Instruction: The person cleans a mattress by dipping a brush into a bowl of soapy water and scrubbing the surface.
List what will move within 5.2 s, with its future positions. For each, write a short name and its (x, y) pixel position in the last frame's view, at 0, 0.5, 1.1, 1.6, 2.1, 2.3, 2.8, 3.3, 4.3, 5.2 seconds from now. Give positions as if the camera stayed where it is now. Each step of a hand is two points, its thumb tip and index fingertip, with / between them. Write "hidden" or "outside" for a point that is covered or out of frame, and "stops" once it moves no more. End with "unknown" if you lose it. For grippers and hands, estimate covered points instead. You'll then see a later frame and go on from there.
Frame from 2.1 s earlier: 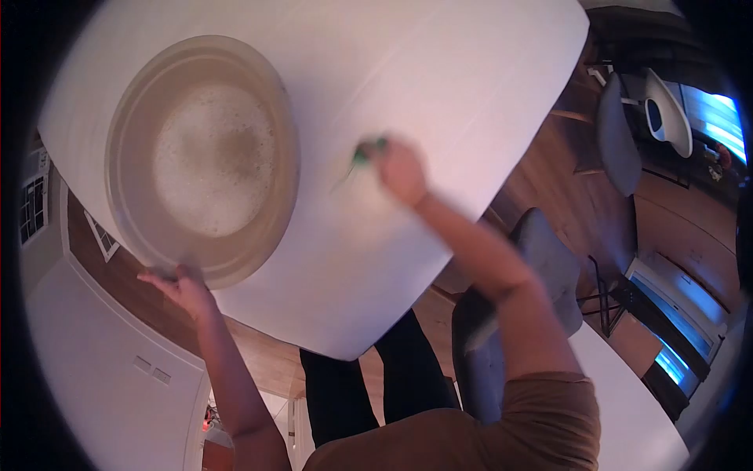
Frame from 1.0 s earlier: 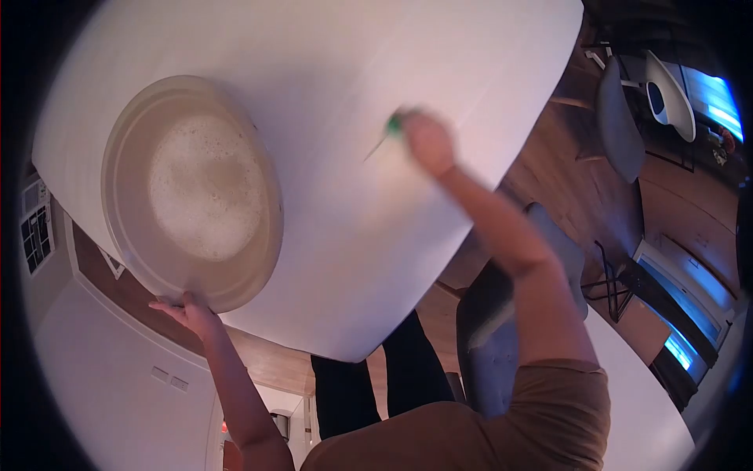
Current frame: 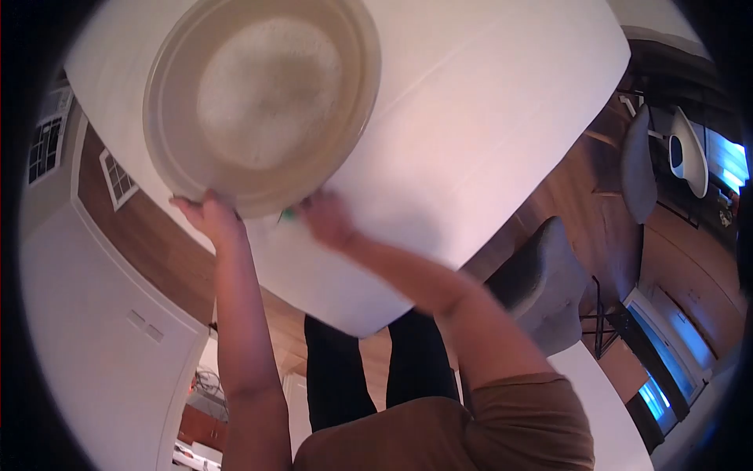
beige plastic basin: (264, 94) (246, 149) (232, 136) (230, 153) (228, 388) (223, 417) (152, 402) (65, 306) hidden hidden
green scrub brush: (295, 211) (257, 251) (252, 278) (456, 292) (432, 395) (423, 405) (252, 426) (294, 354) (123, 102) outside
left hand: (209, 185)/(175, 187) (192, 177)/(162, 187) (189, 211)/(199, 194) (226, 226)/(224, 204) (234, 409)/(230, 394) (238, 436)/(233, 424) (176, 424)/(174, 415) (91, 347)/(90, 336) unknown
right hand: (308, 211)/(304, 200) (266, 261)/(257, 247) (259, 291)/(248, 279) (453, 293)/(470, 280) (426, 397)/(442, 384) (418, 408)/(432, 396) (248, 428)/(252, 420) (283, 346)/(305, 336) (122, 109)/(125, 94) outside

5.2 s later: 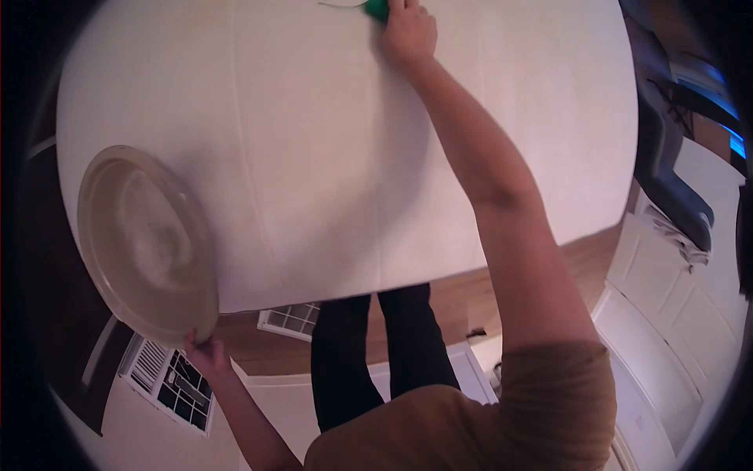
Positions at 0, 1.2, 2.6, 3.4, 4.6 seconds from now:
beige plastic basin: (148, 245) (149, 243) (143, 253) (205, 286) (222, 139)
green scrub brush: (379, 8) (318, 37) (507, 288) (215, 263) (410, 135)
left hand: (188, 329)/(183, 315) (199, 323)/(197, 312) (182, 336)/(210, 308) (243, 361)/(238, 343) (238, 259)/(223, 248)
right hand: (389, 19)/(394, 2) (325, 50)/(325, 28) (504, 291)/(511, 280) (227, 262)/(218, 246) (433, 140)/(426, 106)

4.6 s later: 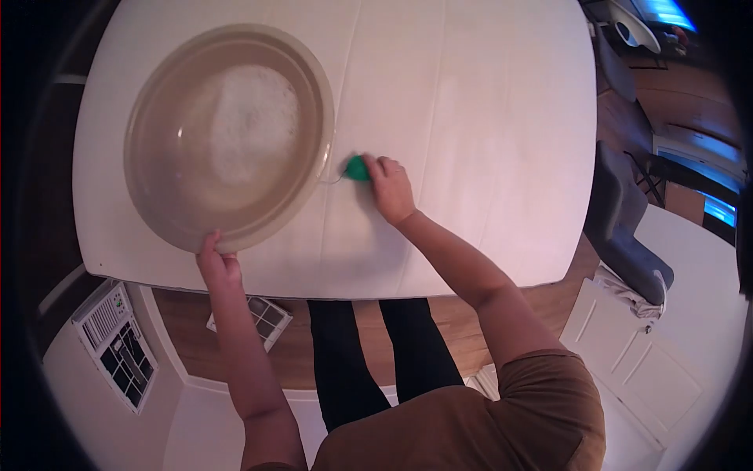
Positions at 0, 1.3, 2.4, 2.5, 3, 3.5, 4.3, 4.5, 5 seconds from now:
green scrub brush: (360, 168) (334, 126) (527, 140) (461, 111) (511, 146) (499, 182) (377, 188) (313, 186) (295, 202)
right hand: (377, 176)/(375, 148) (337, 129)/(323, 111) (517, 137)/(522, 138) (457, 124)/(457, 127) (506, 149)/(512, 148) (496, 187)/(501, 180) (386, 200)/(373, 188) (323, 193)/(312, 193) (306, 206)/(294, 206)

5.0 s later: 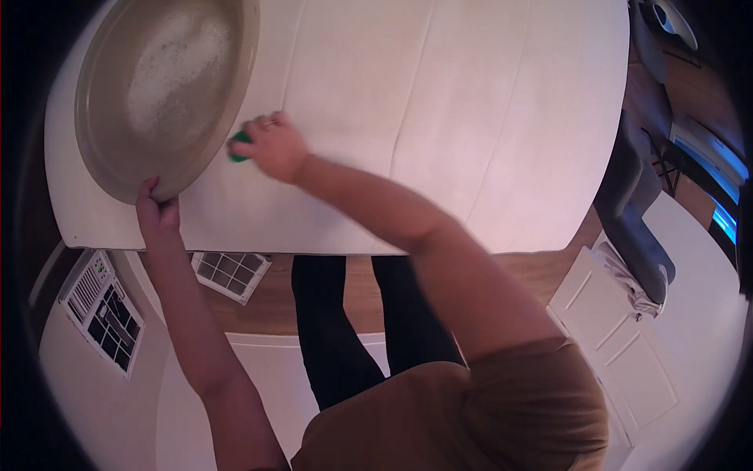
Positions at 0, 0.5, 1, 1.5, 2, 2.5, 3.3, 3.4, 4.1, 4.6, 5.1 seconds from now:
beige plastic basin: (167, 85) (170, 95) (181, 105) (182, 104) (181, 106) (167, 94) (157, 82) (158, 82) (164, 78) stops
green scrub brush: (241, 146) (345, 120) (437, 124) (470, 144) (439, 124) (327, 90) (542, 117) (513, 96) (454, 126) (493, 155) (444, 141)
right hand: (255, 150)/(240, 152) (355, 127)/(341, 122) (437, 133)/(423, 120) (469, 154)/(460, 137) (443, 133)/(430, 120) (339, 98)/(324, 95) (532, 123)/(528, 104) (514, 106)/(512, 87) (456, 139)/(457, 115) (483, 154)/(501, 151) (435, 146)/(441, 132)

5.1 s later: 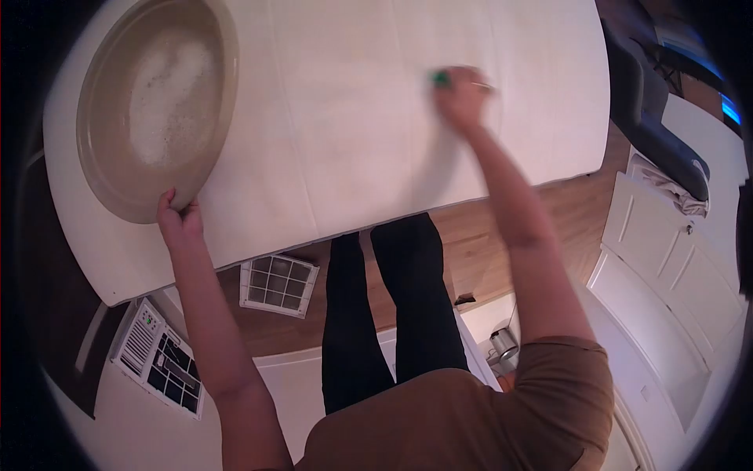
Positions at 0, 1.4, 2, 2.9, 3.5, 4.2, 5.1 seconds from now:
beige plastic basin: (158, 106) (151, 103) (150, 104) (137, 107) (132, 110) (149, 104) (149, 104)
green scrub brush: (444, 80) (382, 150) (366, 178) (506, 171) (544, 161) (594, 158) (309, 333)
left hand: (170, 187)/(169, 182) (163, 191)/(164, 184) (158, 192)/(159, 187) (148, 191)/(155, 173) (142, 188)/(153, 172) (148, 274)/(181, 259) (191, 360)/(191, 352)
right hand: (437, 87)/(438, 73) (368, 157)/(372, 145) (338, 196)/(341, 182) (502, 177)/(507, 168) (539, 162)/(547, 155) (596, 151)/(597, 153) (281, 331)/(290, 311)

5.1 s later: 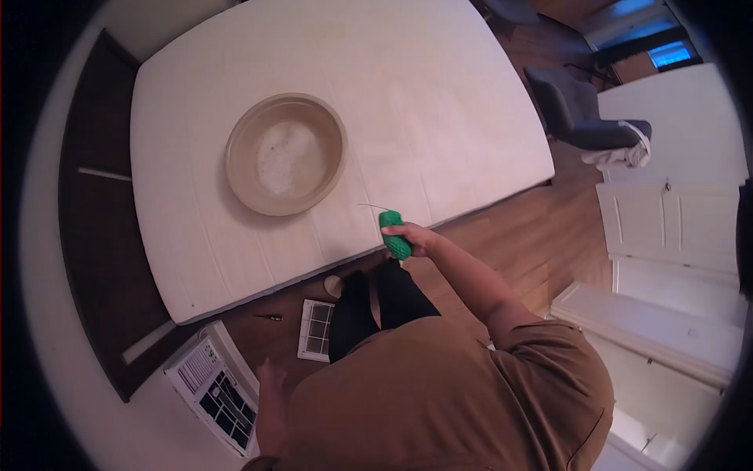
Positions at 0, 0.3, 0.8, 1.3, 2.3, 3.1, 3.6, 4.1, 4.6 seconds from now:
green scrub brush: (394, 234) (430, 252) (433, 234) (328, 174) (264, 161) (273, 172) (274, 168) (284, 171) (285, 187)
left hand: (268, 356)/(266, 356) (270, 369)/(268, 368) (286, 366)/(271, 365) (278, 356)/(268, 356) (194, 304)/(176, 311) (177, 285)/(165, 289) (181, 286)/(170, 282) (192, 335)/(188, 342) (207, 272)/(196, 263)
right hand: (383, 226)/(383, 230) (416, 256)/(419, 254) (422, 237)/(429, 229) (323, 181)/(331, 164) (262, 168)/(263, 150) (269, 177)/(273, 160) (270, 175)/(274, 157) (280, 172)/(281, 154) (280, 192)/(281, 177)

